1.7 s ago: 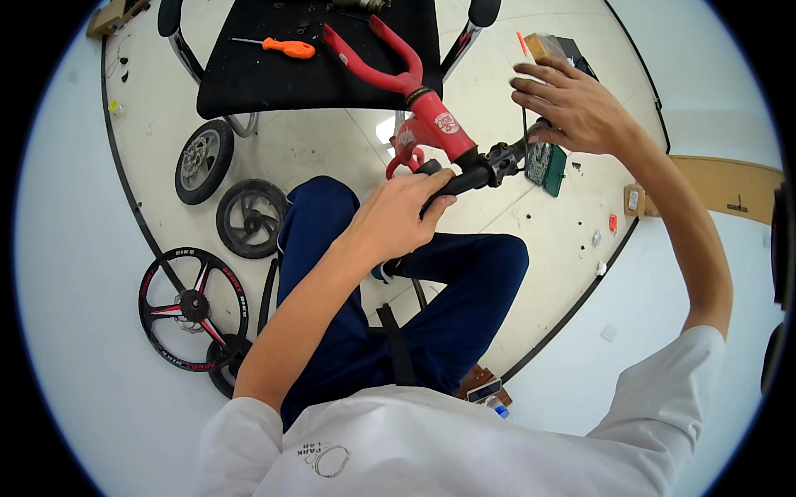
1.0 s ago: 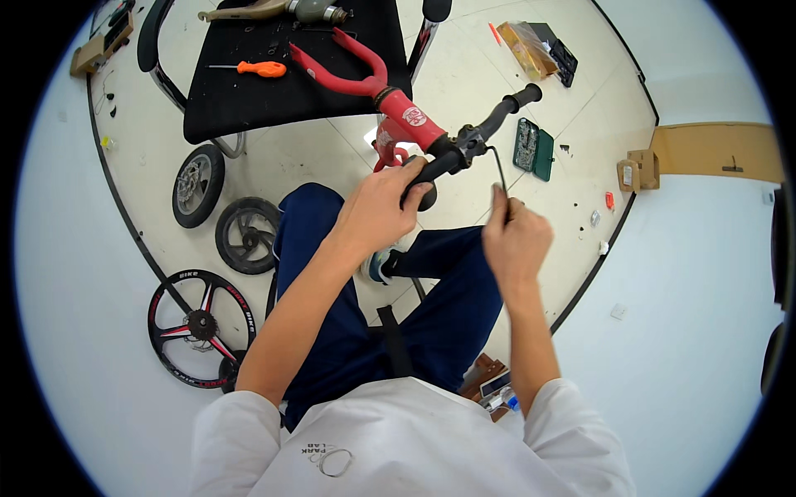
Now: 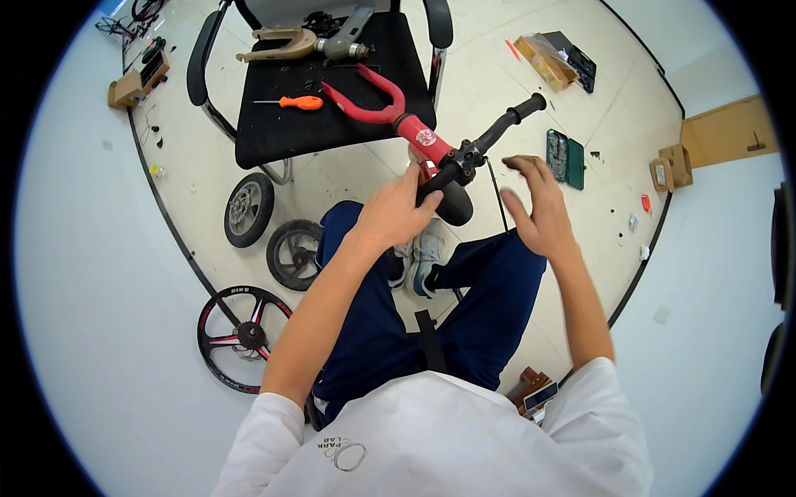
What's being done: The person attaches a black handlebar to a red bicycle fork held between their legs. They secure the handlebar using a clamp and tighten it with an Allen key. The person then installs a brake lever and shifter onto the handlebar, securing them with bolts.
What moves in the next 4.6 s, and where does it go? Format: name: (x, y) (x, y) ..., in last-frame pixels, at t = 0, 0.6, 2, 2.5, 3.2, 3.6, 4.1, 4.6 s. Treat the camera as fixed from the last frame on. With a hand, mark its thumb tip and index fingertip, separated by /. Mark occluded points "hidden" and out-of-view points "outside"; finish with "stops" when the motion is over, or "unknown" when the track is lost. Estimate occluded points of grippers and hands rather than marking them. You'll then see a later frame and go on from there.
red bicycle frame with fork and black handlebar: (424, 138) (412, 143) (410, 148) (407, 151) (405, 150) (409, 144) (400, 154) (416, 153)
black Allen key: (496, 193) (459, 196) (414, 199) (474, 108) (467, 121) (470, 127) (466, 137) (479, 112)
left hand: (441, 194)/(419, 184) (450, 198)/(427, 174) (449, 205)/(441, 201) (432, 208)/(406, 200) (384, 228)/(359, 227) (388, 218)/(364, 218) (375, 221)/(353, 223) (404, 234)/(389, 236)
right hand: (501, 188)/(511, 166) (466, 244)/(479, 217) (472, 190)/(459, 176) (503, 113)/(504, 117) (494, 127)/(493, 131) (494, 133)/(490, 137) (490, 141)/(489, 145) (506, 112)/(509, 114)

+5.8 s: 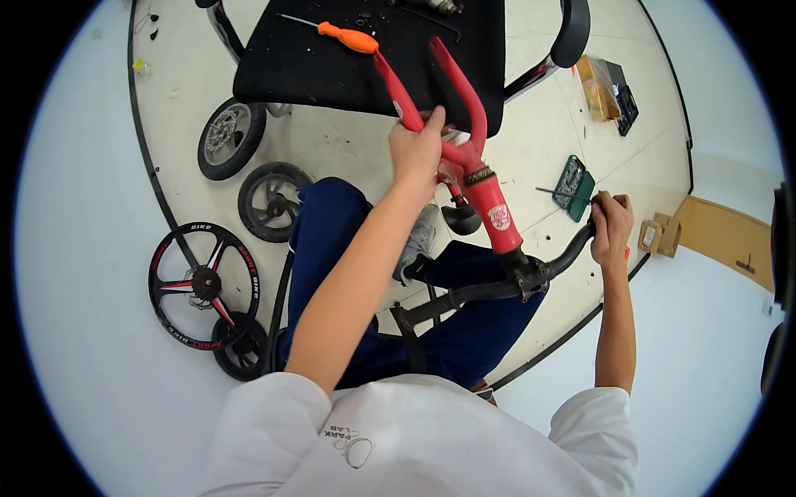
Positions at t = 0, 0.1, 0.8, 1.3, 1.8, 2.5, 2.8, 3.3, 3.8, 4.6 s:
red bicycle frame with fork and black handlebar: (494, 212) (497, 223) (483, 261) (528, 257) (533, 293) (496, 285) (497, 288) (504, 279) (498, 278) (481, 255)
black Allen key: (565, 194) (566, 205) (555, 217) (588, 210) (581, 252) (481, 111) (500, 114) (515, 113) (518, 111) (574, 189)
left hand: (435, 98)/(423, 107) (444, 110)/(402, 91) (398, 235)/(394, 225) (462, 228)/(457, 218) (451, 213)/(424, 186) (436, 133)/(443, 170) (444, 138)/(443, 167) (462, 128)/(459, 156) (463, 126)/(457, 150) (448, 103)/(440, 124)
right hand: (595, 208)/(597, 207) (594, 216)/(596, 217) (585, 225)/(586, 224) (608, 217)/(607, 216) (607, 263)/(605, 260) (499, 134)/(488, 144) (506, 134)/(498, 138) (521, 129)/(511, 136) (520, 122)/(509, 127) (597, 213)/(593, 216)

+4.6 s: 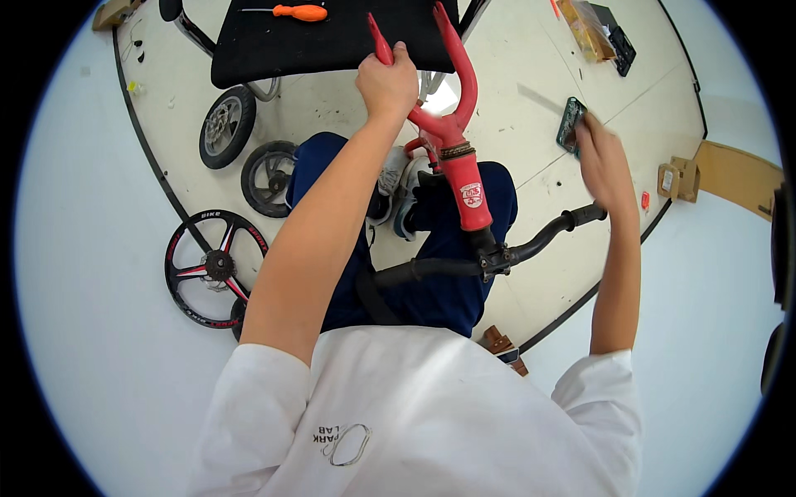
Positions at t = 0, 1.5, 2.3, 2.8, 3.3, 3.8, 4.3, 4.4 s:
red bicycle frame with fork and black handlebar: (466, 189) (458, 162) (436, 153) (443, 140) (445, 109) (430, 136) (431, 126) (438, 119)
black Allen key: (547, 102) (542, 167) (522, 162) (526, 158) (523, 140) (499, 173) (497, 172) (507, 164)
left hand: (400, 46)/(400, 68) (414, 244)/(393, 241) (394, 238)/(375, 232) (391, 224)/(372, 212) (383, 180)/(360, 168) (359, 205)/(340, 190) (358, 191)/(336, 183) (367, 185)/(343, 177)
right hand: (577, 122)/(577, 130) (565, 179)/(565, 183) (548, 173)/(546, 174) (553, 167)/(550, 169) (549, 150)/(546, 152) (528, 178)/(522, 177) (526, 178)/(522, 176) (531, 172)/(528, 169)

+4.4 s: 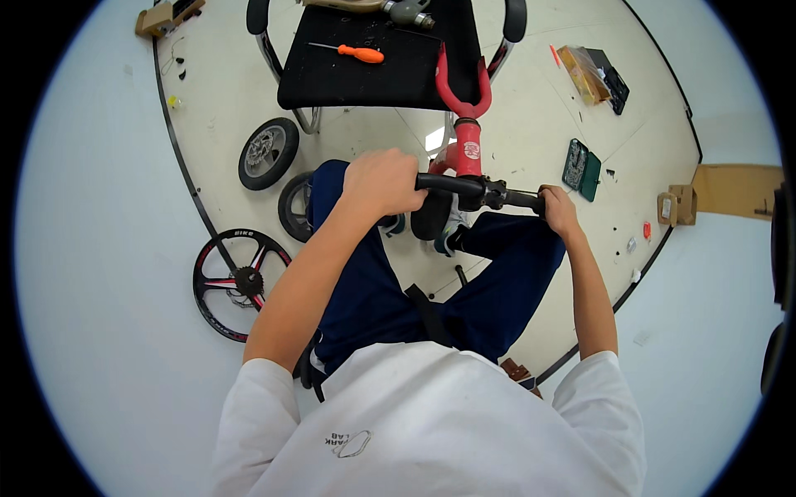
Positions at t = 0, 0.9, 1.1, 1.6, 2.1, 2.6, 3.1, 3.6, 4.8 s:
red bicycle frame with fork and black handlebar: (469, 149) (467, 150) (466, 148) (468, 158) (471, 181) (467, 163) (467, 186) (470, 202) (471, 212)
black Allen key: (521, 191) (528, 188) (528, 182) (544, 164) (557, 175) (554, 170) (552, 196) (553, 208) (547, 210)
left hand: (418, 193)/(397, 187) (409, 196)/(394, 191) (411, 195)/(396, 189) (384, 83)/(371, 88) (370, 44)/(368, 34) (444, 79)/(433, 90) (453, 105)/(447, 109) (456, 152)/(456, 138) (485, 154)/(484, 153)
right hand: (542, 196)/(539, 195) (552, 185)/(549, 193) (552, 183)/(550, 190) (567, 180)/(563, 193) (573, 191)/(565, 201) (571, 188)/(563, 197) (570, 208)/(561, 216) (572, 218)/(563, 225) (567, 221)/(559, 231)

